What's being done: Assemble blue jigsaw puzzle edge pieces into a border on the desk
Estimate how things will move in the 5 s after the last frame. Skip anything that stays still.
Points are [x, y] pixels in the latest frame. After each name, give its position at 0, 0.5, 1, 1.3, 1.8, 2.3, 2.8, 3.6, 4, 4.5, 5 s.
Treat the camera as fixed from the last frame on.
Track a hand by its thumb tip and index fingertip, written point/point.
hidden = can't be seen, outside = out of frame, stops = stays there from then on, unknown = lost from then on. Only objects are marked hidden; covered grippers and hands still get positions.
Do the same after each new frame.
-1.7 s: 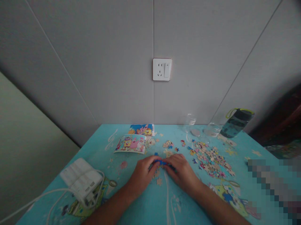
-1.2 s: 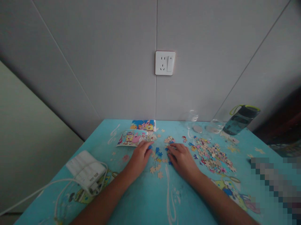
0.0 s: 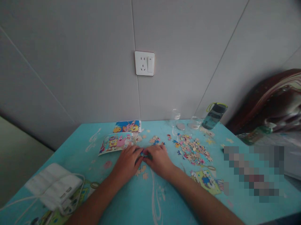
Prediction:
left hand: [142, 157]/[145, 150] [144, 159]/[146, 153] [145, 159]/[148, 155] [144, 154]/[146, 155] [145, 161]/[148, 161] [146, 165]/[151, 162] [146, 165]/[151, 163] [152, 164]/[154, 163] [150, 164]/[152, 163] [134, 156]/[143, 149] [138, 165]/[140, 160]
right hand: [144, 159]/[144, 154] [147, 158]/[146, 155] [147, 160]/[148, 158] [149, 155]/[149, 153] [178, 146]/[178, 146] [175, 148]/[174, 145] [175, 149]/[173, 148] [156, 157]/[155, 157] [156, 156]/[154, 156] [155, 162]/[150, 158] [156, 158]/[153, 156]

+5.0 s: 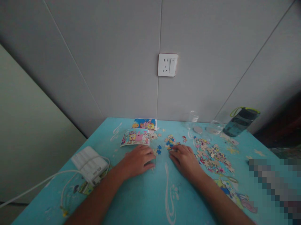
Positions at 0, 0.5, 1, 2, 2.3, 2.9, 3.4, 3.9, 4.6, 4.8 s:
blue jigsaw piece with pale back: hidden hidden [168, 161] [164, 166] [166, 166] [169, 155] [169, 155] hidden hidden hidden
yellow and blue jigsaw piece: hidden hidden hidden hidden hidden hidden hidden [150, 150] [149, 162] [151, 164]
left hand: [154, 161]/[155, 156] [155, 165]/[153, 166] [156, 169]/[151, 171] [146, 155]/[147, 154] [147, 156]/[148, 155] [146, 156]/[150, 155] [148, 156]/[147, 157] [149, 149]/[151, 149] [150, 160]/[152, 160] [151, 162]/[153, 163]
right hand: [171, 157]/[167, 155] [173, 159]/[171, 159] [171, 159]/[168, 158] [167, 168]/[166, 165] [167, 166]/[168, 168] [170, 157]/[168, 154] [171, 157]/[168, 154] [226, 183]/[221, 177] [231, 183]/[229, 177] [238, 188]/[235, 181]

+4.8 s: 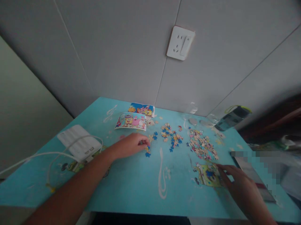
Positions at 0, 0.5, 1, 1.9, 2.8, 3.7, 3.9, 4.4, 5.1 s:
blue jigsaw piece with pale back: hidden [209, 173] [172, 146] [161, 155] [152, 156] stops
left hand: [147, 146]/[148, 147] [147, 148]/[146, 149] [145, 146]/[146, 147] [148, 156]/[143, 154] [146, 140]/[143, 143] [148, 145]/[149, 144] [147, 145]/[148, 145] stops
right hand: [219, 172]/[216, 166] [215, 176]/[209, 172] [172, 150]/[171, 146] [162, 154]/[159, 155] [157, 152]/[145, 143] [203, 141]/[201, 138] [202, 142]/[198, 141] [203, 141]/[202, 145] [208, 139]/[206, 143]

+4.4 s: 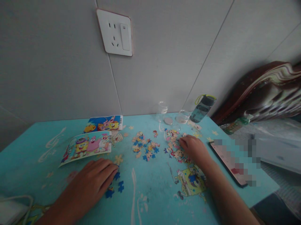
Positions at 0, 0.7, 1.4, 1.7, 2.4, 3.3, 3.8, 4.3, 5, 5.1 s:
mostly yellow jigsaw piece: hidden hidden hidden hidden hidden [140, 156] [131, 166] [125, 165] [117, 161] [119, 165]
left hand: [113, 173]/[117, 170] [114, 175]/[117, 170] [108, 166]/[112, 167] [108, 167]/[111, 168] [117, 171]/[120, 168] [117, 171]/[121, 168] [129, 181]/[130, 161] [122, 169]/[127, 161] [114, 163]/[119, 158] [116, 165]/[122, 160]
right hand: [181, 141]/[182, 145] [186, 137]/[185, 141] [167, 131]/[168, 132] [167, 132]/[168, 130] [139, 158]/[140, 156] [142, 153]/[145, 161] [134, 162]/[137, 171] [135, 162]/[136, 170] [140, 160]/[139, 158] [140, 160]/[139, 159]

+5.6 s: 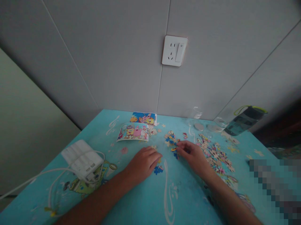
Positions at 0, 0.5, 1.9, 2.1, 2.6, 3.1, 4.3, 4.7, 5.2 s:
multicolored jigsaw piece: [177, 145] [168, 126] stops
blue jigsaw piece: hidden hidden hidden hidden [176, 155] [169, 157] [167, 155] [163, 154] hidden
left hand: [160, 159]/[163, 159] [160, 162]/[163, 159] [160, 166]/[163, 163] [160, 168]/[165, 165] [158, 165]/[163, 164] [162, 166]/[167, 161] [164, 171]/[167, 161] [160, 163]/[162, 163] [159, 159]/[159, 160]
right hand: [178, 148]/[177, 147] [171, 125]/[170, 124] [185, 146]/[183, 148] [188, 150]/[186, 149] [182, 153]/[181, 154] [178, 159]/[174, 156] [170, 165]/[165, 160] [163, 166]/[161, 155] [158, 163]/[154, 150]

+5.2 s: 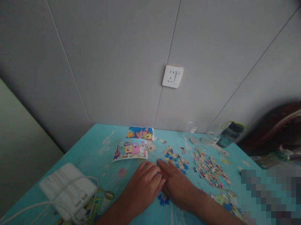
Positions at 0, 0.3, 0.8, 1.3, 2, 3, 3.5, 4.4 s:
blue jigsaw piece with yellow patch: hidden hidden hidden hidden [177, 164] [170, 172] [170, 173] [168, 174]
left hand: [163, 179]/[163, 181] [161, 177]/[161, 179] [161, 177]/[160, 178] [161, 179]/[161, 182] [164, 180]/[168, 175] [168, 174]/[167, 175] [170, 179]/[169, 176] [165, 169]/[165, 183]
right hand: [161, 184]/[155, 169] [157, 157]/[153, 150] [173, 145]/[168, 141] [174, 165]/[169, 162] [179, 161]/[177, 161] [172, 171]/[168, 168] [172, 170]/[170, 172] [170, 176]/[166, 170]

